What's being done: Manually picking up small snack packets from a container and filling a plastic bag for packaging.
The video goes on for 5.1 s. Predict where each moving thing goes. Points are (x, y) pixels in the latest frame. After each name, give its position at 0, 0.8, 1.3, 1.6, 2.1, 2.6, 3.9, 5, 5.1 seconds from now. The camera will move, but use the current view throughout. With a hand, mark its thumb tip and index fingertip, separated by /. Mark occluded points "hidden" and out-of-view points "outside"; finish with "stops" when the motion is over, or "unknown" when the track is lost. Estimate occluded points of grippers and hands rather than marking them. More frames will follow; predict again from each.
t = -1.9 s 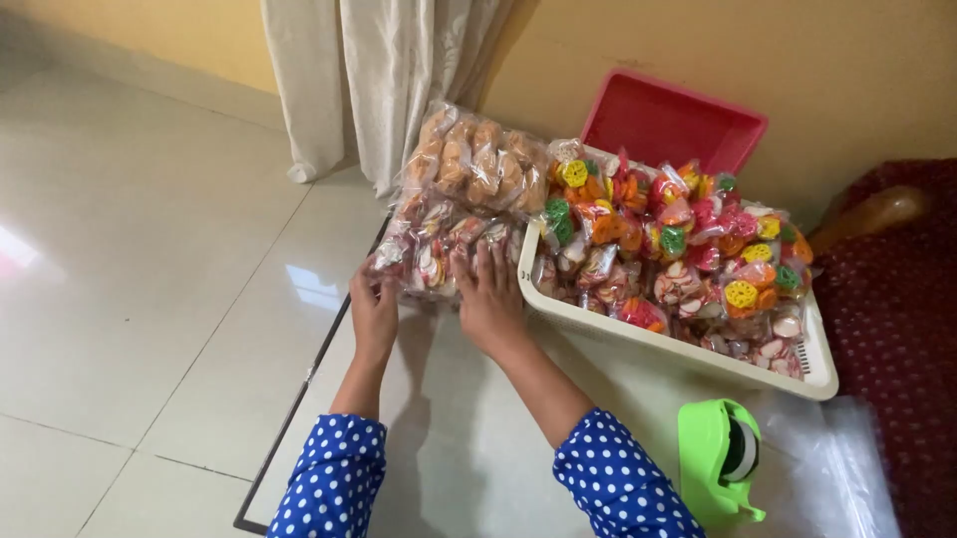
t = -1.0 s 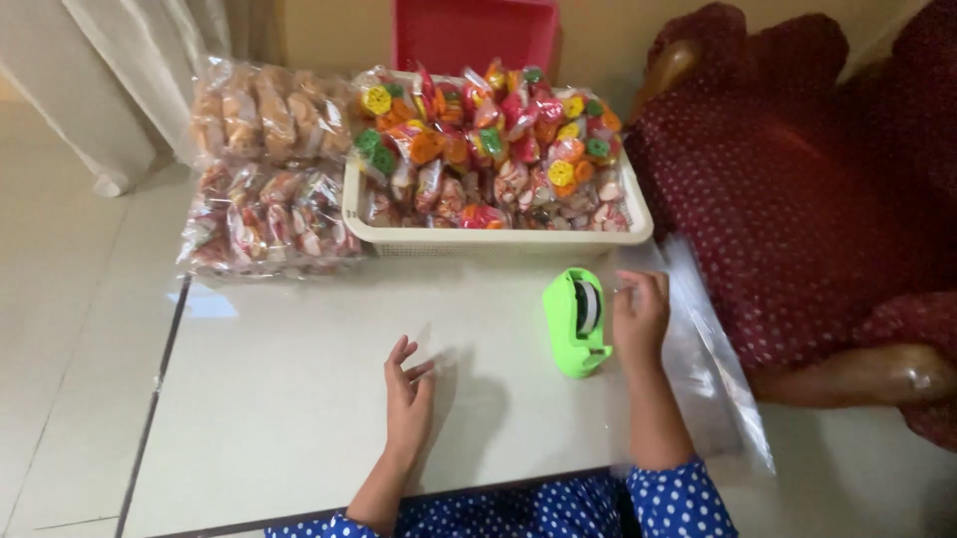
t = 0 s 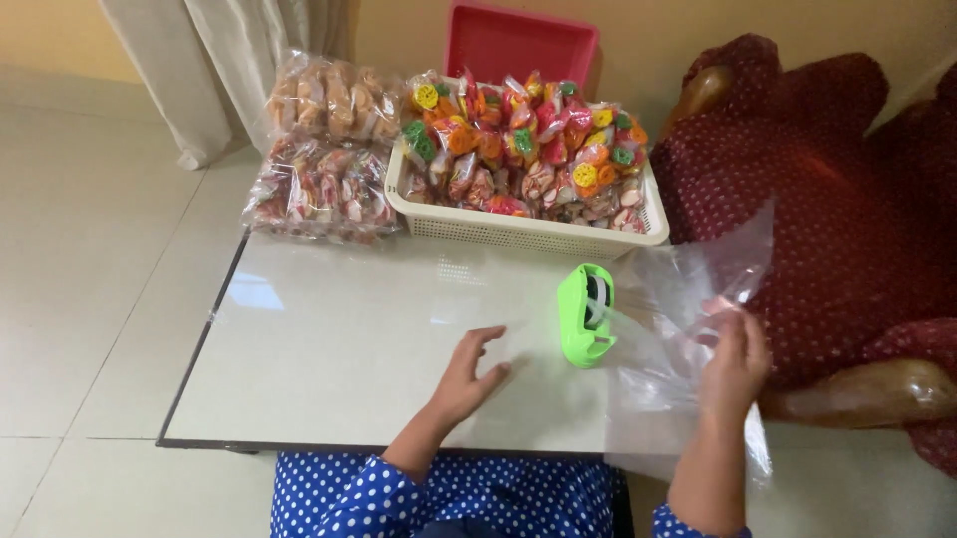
clear plastic bag: (680, 321) (469, 373) (425, 362) (424, 334) (410, 332) (405, 335) (402, 332) (411, 317) (409, 319)
red and white snack packet: hidden hidden hidden hidden hidden hidden hidden (553, 266) (551, 294)
orange and pink snack packet: (508, 206) (508, 206) (508, 206) (508, 206) (508, 206) (508, 206) (501, 103) (496, 128) (496, 128)
left hand: (507, 367)/(503, 328) (410, 342)/(392, 330) (332, 292)/(301, 291) (377, 249)/(300, 201) (482, 367)/(466, 328) (491, 360)/(496, 336) (483, 357)/(490, 333) (485, 327)/(489, 315) (483, 324)/(486, 313)
right hand: (727, 312)/(717, 304) (543, 340)/(542, 324) (535, 358)/(548, 346) (519, 366)/(536, 362) (530, 372)/(539, 356) (531, 373)/(537, 360) (495, 115)/(509, 97) (564, 265)/(569, 244) (566, 297)/(568, 272)

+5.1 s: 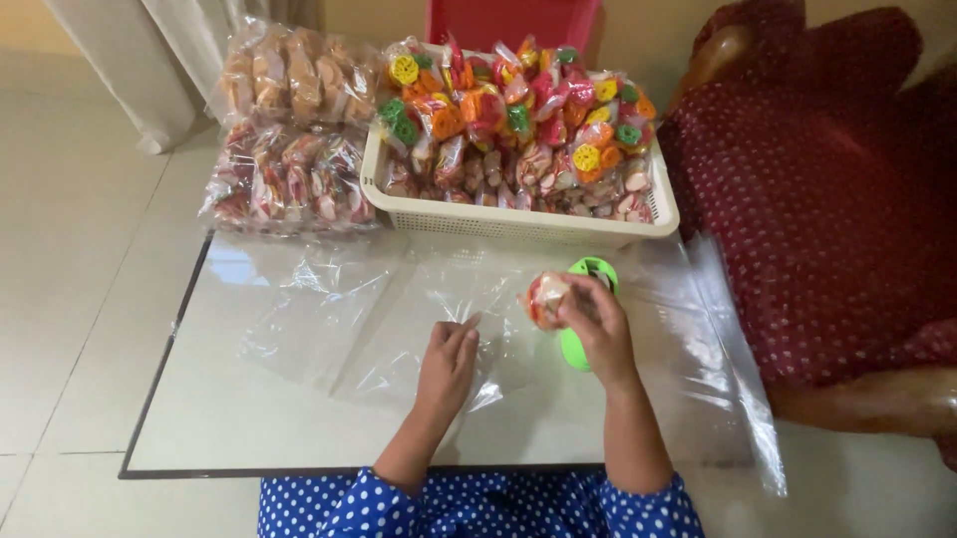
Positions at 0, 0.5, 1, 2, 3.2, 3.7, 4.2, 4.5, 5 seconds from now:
clear plastic bag: (392, 329) (432, 329) (527, 366) (519, 399) (517, 370) (514, 363) (523, 349) (523, 349) (515, 366)
red and white snack packet: (547, 300) (499, 321) (461, 337) (444, 335) (432, 305) (423, 290) (416, 287) (413, 295) (406, 295)
left hand: (473, 333)/(477, 318) (543, 363)/(552, 333) (607, 471)/(631, 442) (425, 336)/(384, 334) (405, 311)/(397, 305) (432, 279)/(437, 289) (397, 284)/(363, 277) (417, 312)/(420, 286) (421, 312)/(427, 292)
right hand: (564, 303)/(566, 275) (521, 368)/(515, 341) (470, 328)/(462, 307) (458, 344)/(467, 322) (448, 315)/(452, 292) (435, 305)/(449, 287) (431, 295)/(429, 284) (426, 311)/(422, 295) (542, 437)/(508, 406)

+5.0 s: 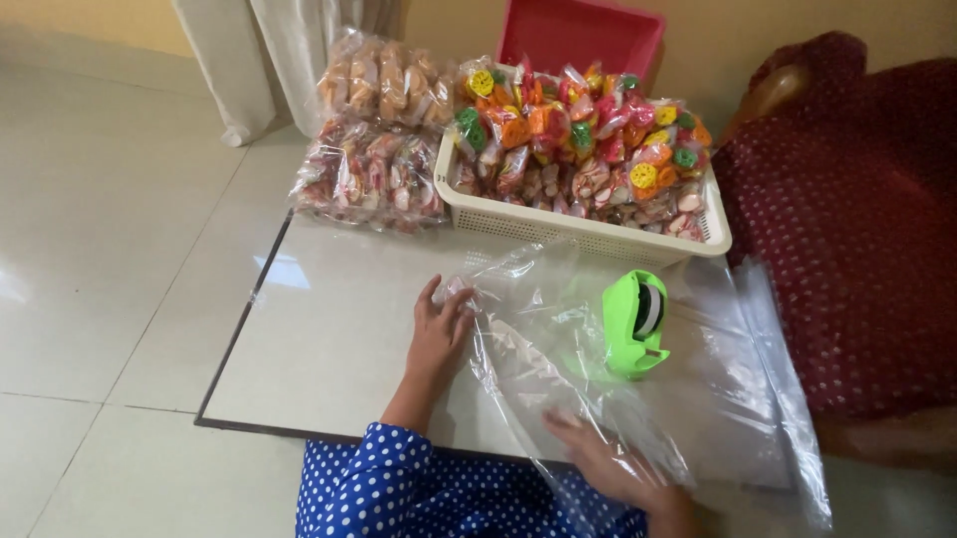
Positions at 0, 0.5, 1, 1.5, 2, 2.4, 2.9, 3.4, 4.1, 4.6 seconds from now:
clear plastic bag: (553, 374) (558, 356) (519, 333) (548, 369) (562, 395) (559, 377) (563, 381) (550, 381) (550, 369) (565, 372)
red and white snack packet: (455, 296) (470, 287) (453, 265) (458, 291) (483, 310) (486, 316) (470, 309) (468, 306) (466, 297) (482, 299)
red and white snack packet: hidden (555, 181) (523, 167) (690, 364) (643, 523) (615, 408) (539, 352) (495, 296) (489, 291) (501, 295)
right hand: (573, 448)/(542, 414) (610, 212)/(602, 206) (500, 179)/(521, 182) (730, 391)/(706, 356) (656, 521)/(631, 481) (618, 429)/(621, 395) (546, 363)/(552, 344) (499, 316)/(517, 290) (513, 313)/(511, 305) outside/(659, 529)

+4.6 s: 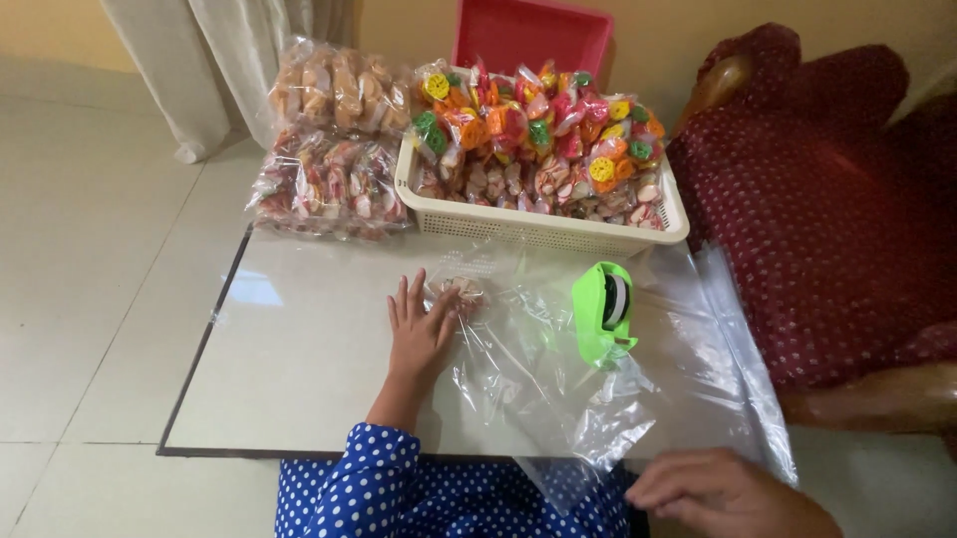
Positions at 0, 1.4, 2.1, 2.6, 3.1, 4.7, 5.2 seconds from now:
clear plastic bag: (538, 366) (537, 376) (541, 358) (528, 354) (560, 382) (510, 342) (519, 352)
red and white snack packet: (443, 299) (456, 271) stops
red and white snack packet: (467, 294) (491, 258) stops
red and white snack packet: hidden (631, 318) (615, 440) (516, 290) stops
left hand: (451, 314)/(457, 290) (508, 359)/(511, 327) (613, 436)/(618, 410) (641, 471)/(645, 424) (456, 316)/(446, 286) (444, 313)/(441, 291) (443, 315)/(439, 290)
right hand: (658, 519)/(634, 511) (674, 319)/(676, 308) (619, 437)/(613, 427) (519, 295)/(517, 292) (610, 458)/(576, 435) (527, 345)/(507, 324) (662, 413)/(642, 404)

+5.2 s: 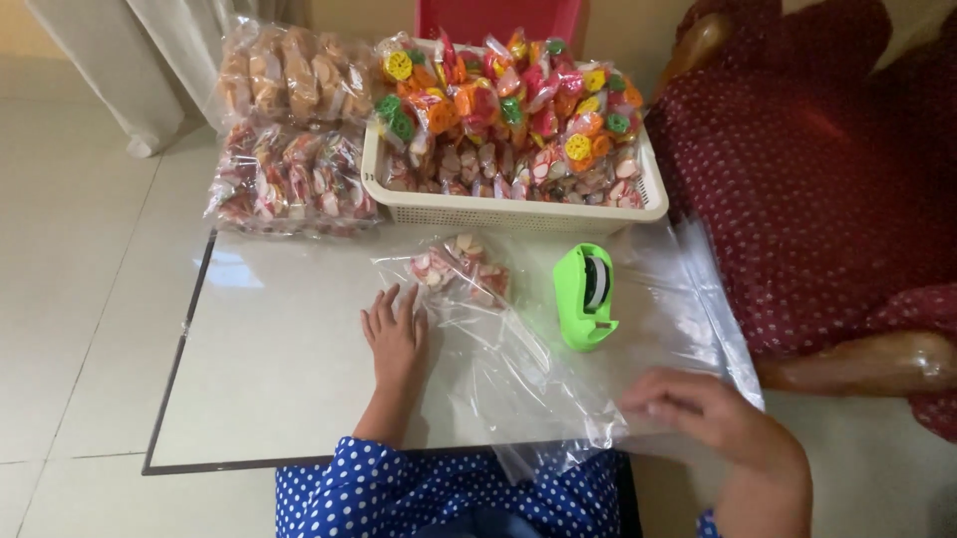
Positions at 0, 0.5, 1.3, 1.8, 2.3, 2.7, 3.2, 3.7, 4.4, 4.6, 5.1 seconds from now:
clear plastic bag: (501, 344) (503, 340) (495, 332) (486, 335) (469, 322) (471, 336) (468, 317) (472, 326) (496, 341) (489, 362) (488, 341)
red and white snack packet: hidden (581, 168) (631, 449) (535, 374) (467, 321) (447, 325) stops
red and white snack packet: hidden hidden hidden hidden hidden (598, 175) (596, 161) (603, 285) (481, 392) (497, 353) (456, 377)
left hand: (421, 314)/(416, 288) (442, 318)/(439, 296) (558, 385)/(561, 375) (557, 393)/(563, 370) (517, 379)/(535, 357) (513, 361)/(521, 344) (512, 355)/(522, 342) (527, 362)/(532, 351) (567, 448)/(578, 425) (498, 423)/(510, 385) (393, 288)/(376, 263)
right hand: (637, 410)/(618, 402) (556, 170)/(582, 167) (662, 424)/(666, 426) (519, 383)/(527, 374) (503, 387)/(500, 393) (595, 273)/(585, 268) (582, 167)/(603, 164) (642, 284)/(642, 265) (510, 429)/(509, 396) (481, 347)/(477, 315) (453, 276)/(459, 263)

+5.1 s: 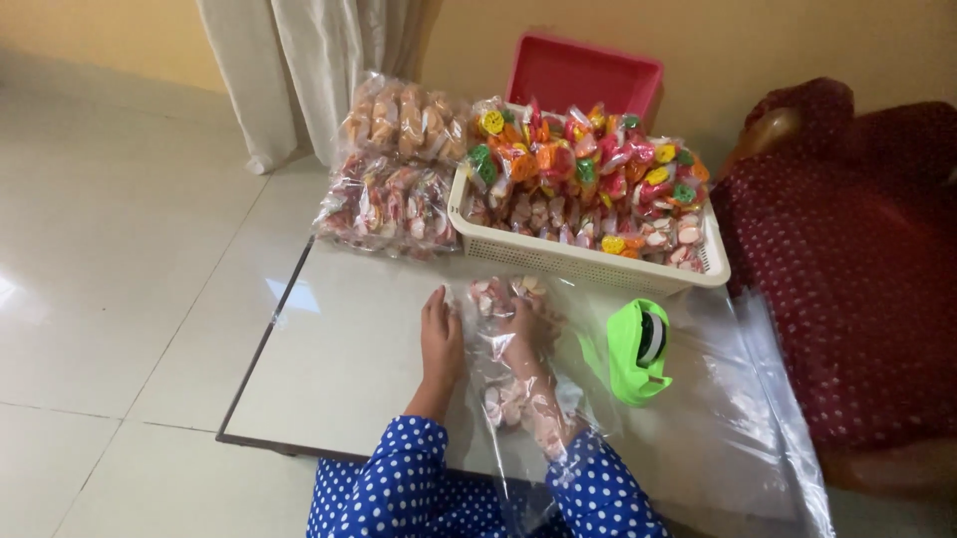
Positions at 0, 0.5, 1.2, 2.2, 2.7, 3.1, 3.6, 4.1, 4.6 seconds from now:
red and white snack packet: (487, 299) (464, 296) (453, 293) (463, 295) (461, 298) (457, 290) (452, 293) stops
red and white snack packet: (528, 290) (528, 290) (528, 290) (505, 295) (488, 296) (480, 286) (473, 282) (471, 280) (476, 296)
left hand: (454, 312)/(441, 287) (459, 310)/(452, 286) (464, 313)/(466, 290) (470, 315)/(456, 283) (457, 316)/(445, 287) (467, 315)/(463, 290) (484, 317)/(485, 294) (477, 317)/(480, 294) (477, 319)/(478, 293)
right hand: (505, 314)/(512, 303) (467, 300)/(474, 282) (474, 314)/(469, 292) (493, 306)/(505, 282) (485, 320)/(486, 280) (464, 306)/(478, 270) (496, 297)/(487, 281) (474, 323)/(472, 287) (510, 328)/(527, 308)

